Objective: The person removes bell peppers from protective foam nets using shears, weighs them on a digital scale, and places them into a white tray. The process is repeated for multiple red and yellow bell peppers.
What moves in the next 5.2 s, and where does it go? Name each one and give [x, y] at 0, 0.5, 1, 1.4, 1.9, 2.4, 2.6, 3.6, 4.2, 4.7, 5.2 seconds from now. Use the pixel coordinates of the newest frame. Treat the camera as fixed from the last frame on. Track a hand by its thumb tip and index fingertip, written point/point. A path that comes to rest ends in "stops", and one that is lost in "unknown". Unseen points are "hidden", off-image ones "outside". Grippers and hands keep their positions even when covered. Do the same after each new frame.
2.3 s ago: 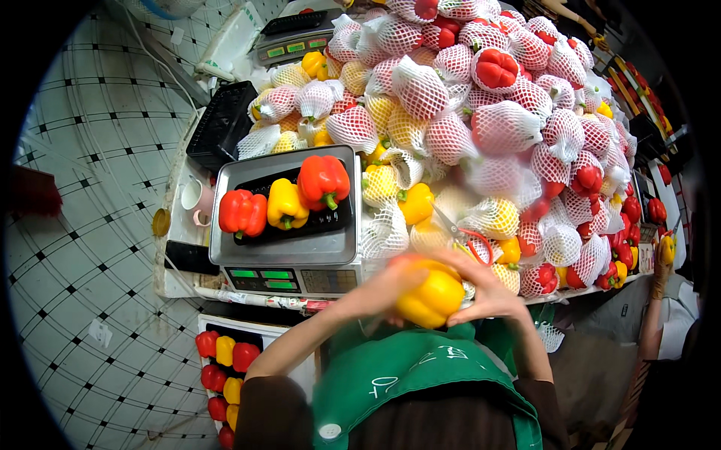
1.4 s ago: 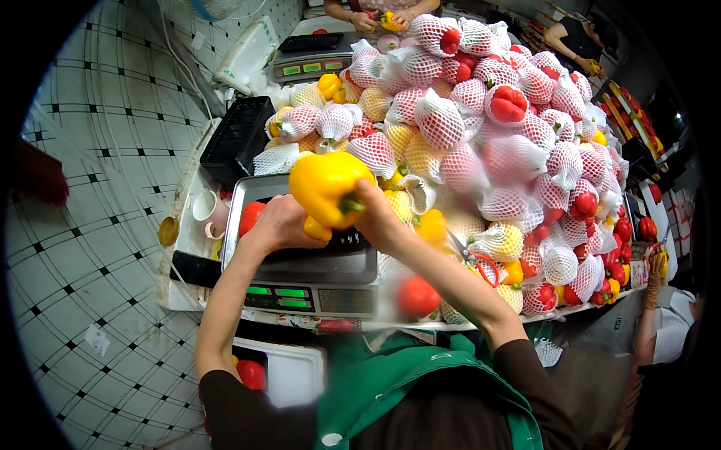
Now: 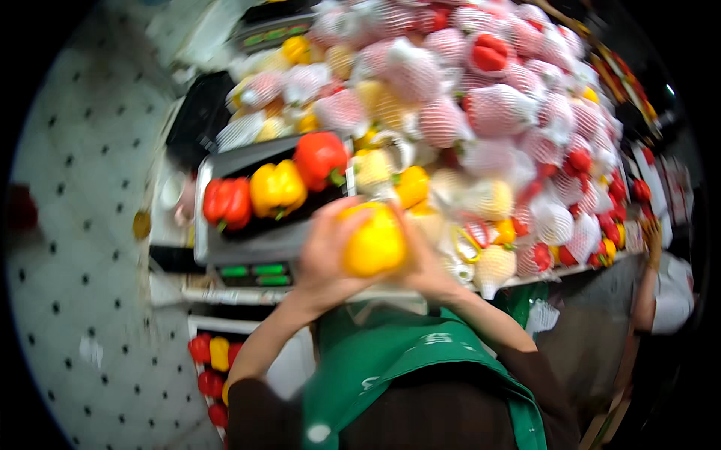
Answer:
large yellow bell pepper: [277, 188] [277, 188] [277, 188] [284, 186] [279, 176] [271, 181] [271, 181] [257, 192] [397, 267] [419, 301] [426, 316]
small yellow bell pepper: [373, 238] [424, 140] [397, 149] stops
red bell pepper: [226, 202] [226, 202] [226, 202] [226, 202] [226, 202] [226, 202] [220, 203] [206, 207] [332, 270] [362, 301] [370, 335]
red bell pepper: [321, 160] [321, 160] [321, 160] [318, 157] [317, 161] [323, 160] [314, 157] [305, 174] [458, 279] [468, 312] [477, 304]
black plastic tray: [279, 207] [279, 207] [279, 207] [279, 207] [279, 207] [279, 207] [279, 207] [265, 202] [393, 236] [413, 271] [413, 291]
left hand: [387, 269]/[367, 209] [435, 275]/[442, 264] [314, 240]/[317, 225] [293, 213]/[286, 157] [292, 201]/[279, 150] [182, 204]/[173, 192] [197, 207]/[188, 198] [198, 213]/[193, 203] [331, 311]/[284, 244] [356, 335]/[319, 273] [375, 355]/[336, 324]
right hand: [389, 281]/[390, 207] [416, 165]/[428, 117] [402, 168]/[403, 135] [322, 191]/[325, 126] [313, 195]/[308, 143] [351, 173]/[358, 144] [305, 197]/[293, 162] [296, 192]/[311, 146] [445, 322]/[478, 263] [450, 348]/[484, 298] [475, 338]/[485, 280]

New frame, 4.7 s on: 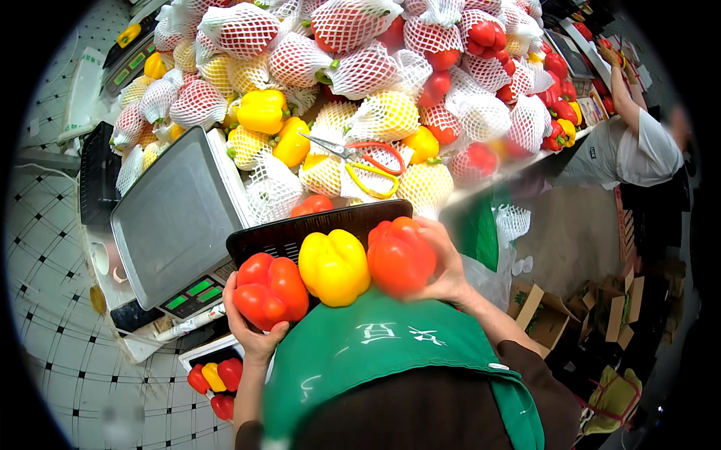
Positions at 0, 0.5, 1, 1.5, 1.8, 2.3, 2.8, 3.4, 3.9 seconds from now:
large yellow bell pepper: [333, 267] [356, 276] [327, 325] [304, 404] [325, 424] [325, 425] hidden hidden hidden
red bell pepper: [270, 291] [309, 317] [314, 370] [316, 440] [339, 449] [335, 446] hidden hidden hidden
red bell pepper: [401, 255] [409, 243] [342, 285] [282, 382] [305, 407] [305, 408] [306, 428] [306, 428] hidden
black plastic tray: [321, 233] [331, 258] [300, 338] [296, 417] [323, 430] [326, 424] hidden hidden hidden
shears with red and yellow handles: [355, 159] [355, 159] [355, 159] [355, 159] [355, 159] [355, 159] [355, 159] [349, 156] [444, 156]
bunch of white foam nets: hidden hidden hidden hidden hidden hidden hidden [318, 171] [350, 151]
left hand: [285, 326]/[233, 275] [320, 336]/[276, 315] [310, 377]/[293, 367] [322, 434]/[317, 426] [347, 447]/[345, 441] [344, 446]/[344, 449] [242, 431]/[235, 426] [296, 211]/[274, 185] [370, 162]/[349, 108]
right hand: [401, 300]/[415, 232] [428, 279]/[414, 209] [377, 291]/[334, 218] [295, 382]/[264, 363] [313, 414]/[287, 399] [316, 410]/[293, 403] [348, 329]/[344, 326] [363, 165]/[367, 152] [431, 165]/[440, 164]

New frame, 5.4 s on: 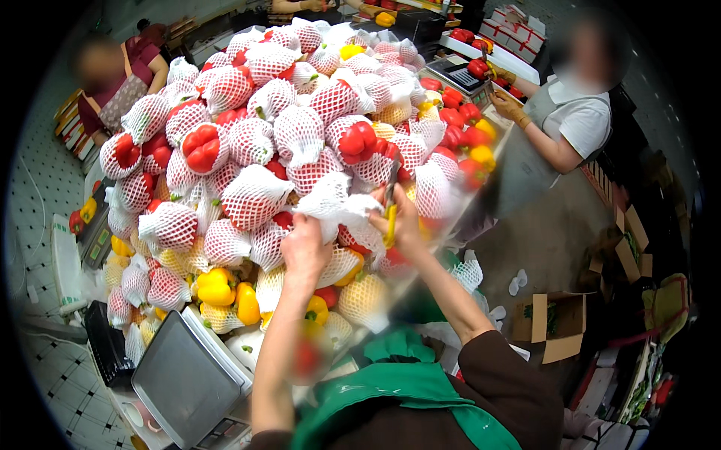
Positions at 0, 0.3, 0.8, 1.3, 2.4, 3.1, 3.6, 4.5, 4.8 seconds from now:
shears with red and yellow handles: [390, 206] [392, 225] [370, 267] [492, 307] [473, 328] [451, 284] [318, 268] [358, 288] [354, 316]
bunch of white foam nets: [332, 214] [333, 228] [339, 273] [448, 272] [432, 325] [446, 330] stops
red bell pepper: [305, 357] [305, 357] [305, 357] [305, 357] [305, 357] [305, 357] [305, 357] [302, 355] [268, 360]
yellow bell pepper: [313, 318] [313, 318] [313, 318] [313, 318] [313, 318] [313, 318] [303, 300] stops
left hand: [325, 245]/[314, 211] [318, 255]/[306, 227] [339, 287]/[317, 248] [435, 278]/[430, 239] [421, 325]/[423, 319] [434, 352]/[442, 342] [314, 372]/[313, 360] [321, 368]/[285, 342] [264, 376]/[260, 341]
right hand: [367, 213]/[376, 201] [369, 229]/[380, 219] [354, 281]/[349, 262] [479, 304]/[497, 297] [465, 327]/[470, 329] [437, 286]/[443, 270] [312, 294]/[318, 267] [358, 300]/[364, 285] [346, 325]/[351, 301]

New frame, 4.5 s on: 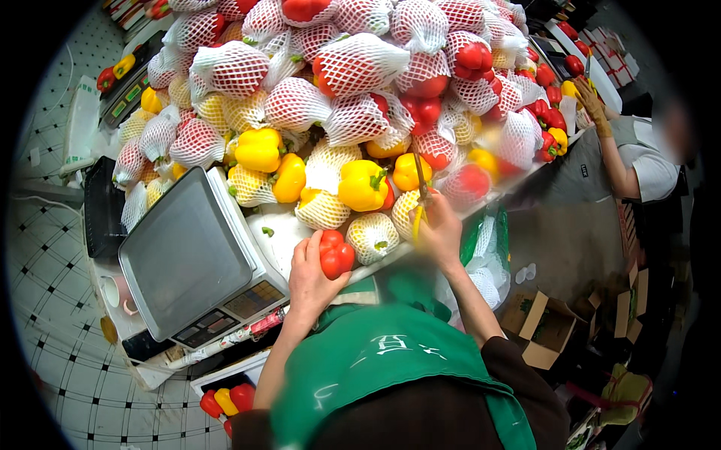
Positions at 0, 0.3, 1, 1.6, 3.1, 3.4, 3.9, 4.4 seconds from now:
shears with red and yellow handles: [422, 199] [417, 225] [382, 180] [411, 196] [366, 221] [262, 180] [239, 211] [328, 187]
red bell pepper: [332, 254] [305, 246] [343, 215] [375, 234] [327, 238] [242, 220] [194, 238] [194, 242]
black plastic tray: hidden hidden hidden [100, 203] [117, 195] [191, 256] [186, 272] [186, 272]
left hand: [347, 275]/[318, 234] [297, 264]/[296, 223] [329, 223]/[310, 191] [106, 211]/[101, 210] [124, 264]/[120, 258] [189, 314]/[182, 308] [197, 264]/[171, 236] [245, 88]/[243, 56]
right hand: [414, 213]/[425, 199] [399, 233]/[414, 209] [355, 235]/[367, 176] [401, 245]/[389, 200] [340, 248]/[343, 206] [237, 232]/[255, 186] [236, 225]/[239, 198] [338, 196]/[327, 174]

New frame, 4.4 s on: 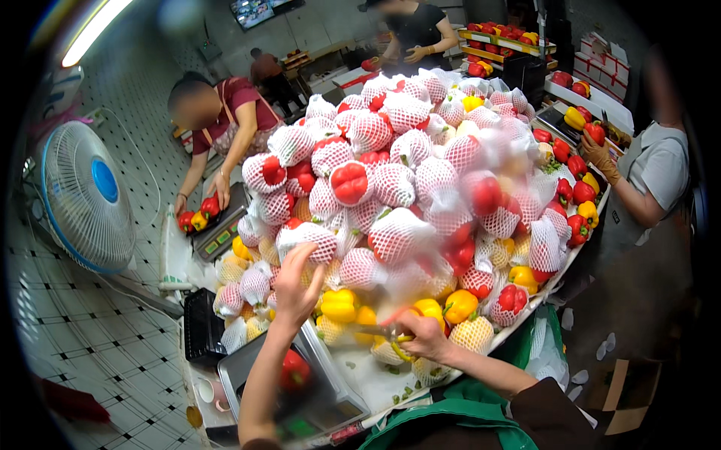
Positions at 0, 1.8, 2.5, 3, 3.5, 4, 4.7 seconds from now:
shears with red and yellow handles: [389, 333] [430, 319] [471, 320] [454, 322] [450, 326] [449, 313] [454, 317]
red bell pepper: [350, 182] [361, 313] [280, 374] [257, 394] [238, 386] stops
left hand: [319, 269]/[313, 247] [357, 319]/[352, 291] [301, 372]/[264, 342] [246, 380]/[246, 379] [242, 354]/[235, 342] [303, 275]/[287, 270] [308, 270]/[287, 256]
right hand: [398, 338]/[387, 324] [424, 343]/[428, 309] [452, 332]/[462, 315] [441, 336]/[448, 332] [435, 333]/[445, 327] [442, 322]/[451, 320] [444, 325]/[451, 319]

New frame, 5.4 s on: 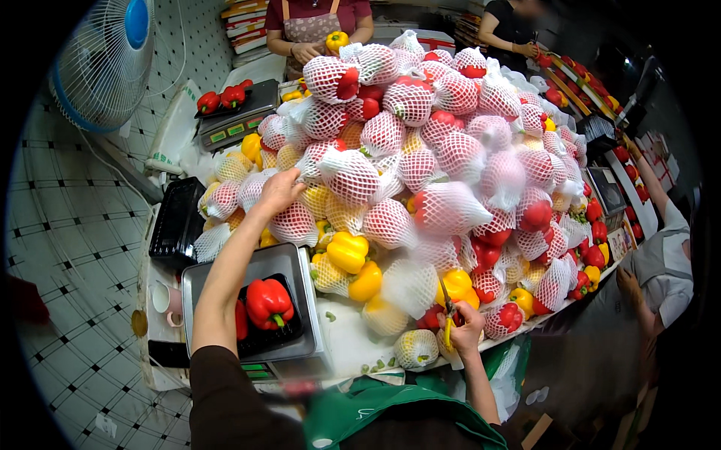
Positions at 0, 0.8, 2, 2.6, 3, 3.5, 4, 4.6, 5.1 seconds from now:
shears with red and yellow handles: [449, 312] [448, 315] [458, 268] [413, 318] [403, 326] [403, 327] [428, 265] stops
red bell pepper: [240, 319] [240, 319] [240, 319] [240, 319] [240, 319] [240, 319] [240, 319] [223, 320] [208, 325]
large yellow bell pepper: [315, 200] [315, 203] [416, 306] [352, 305] [363, 309] [355, 319] [320, 335] [307, 340] [232, 321]
left hand: [307, 185]/[298, 178] [306, 191]/[293, 191] [366, 322]/[361, 304] [311, 304]/[353, 286] [327, 311]/[364, 295] [327, 326]/[351, 307] [329, 346]/[293, 314] [243, 308]/[219, 296] [197, 326]/[185, 312]
right hand: [440, 315]/[451, 312] [439, 318]/[450, 314] [441, 306]/[425, 273] [405, 338]/[421, 308] [399, 343]/[418, 320] [400, 337]/[413, 329] [433, 270]/[447, 258] [321, 348]/[299, 301] [242, 329]/[223, 291]

